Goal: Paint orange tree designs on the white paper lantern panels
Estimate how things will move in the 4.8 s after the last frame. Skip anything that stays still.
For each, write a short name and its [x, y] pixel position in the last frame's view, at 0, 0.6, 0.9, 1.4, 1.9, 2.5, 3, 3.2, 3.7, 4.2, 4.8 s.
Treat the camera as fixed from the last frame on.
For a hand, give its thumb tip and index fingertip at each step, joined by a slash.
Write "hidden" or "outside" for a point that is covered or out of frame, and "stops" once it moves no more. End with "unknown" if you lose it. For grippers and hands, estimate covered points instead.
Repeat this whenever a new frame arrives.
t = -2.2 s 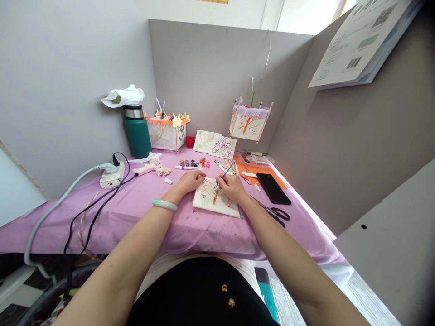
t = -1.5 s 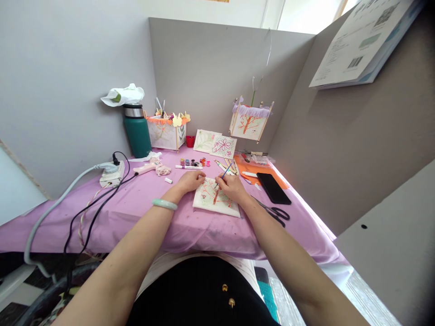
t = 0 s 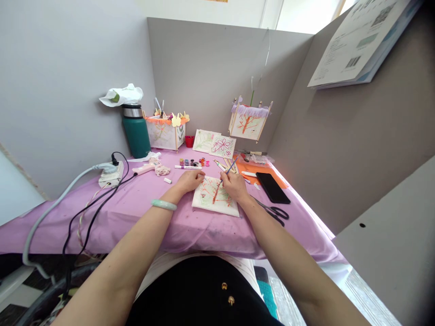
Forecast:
right hand: [222, 173]/[221, 180] [225, 170]/[225, 176] [225, 171]/[225, 177] [223, 172]/[221, 176] [220, 175]/[218, 179] [220, 174]/[217, 177] [220, 174]/[218, 180] [220, 175]/[217, 177] [220, 174]/[217, 179] [216, 179]/[213, 182] [218, 176]/[215, 180]

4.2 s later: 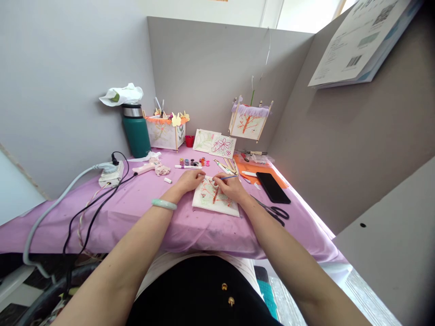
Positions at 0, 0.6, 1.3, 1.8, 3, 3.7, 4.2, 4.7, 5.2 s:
right hand: [216, 179]/[213, 182] [218, 176]/[215, 180] [217, 178]/[216, 186] [217, 178]/[215, 182] [221, 174]/[219, 180] [221, 174]/[220, 180] stops

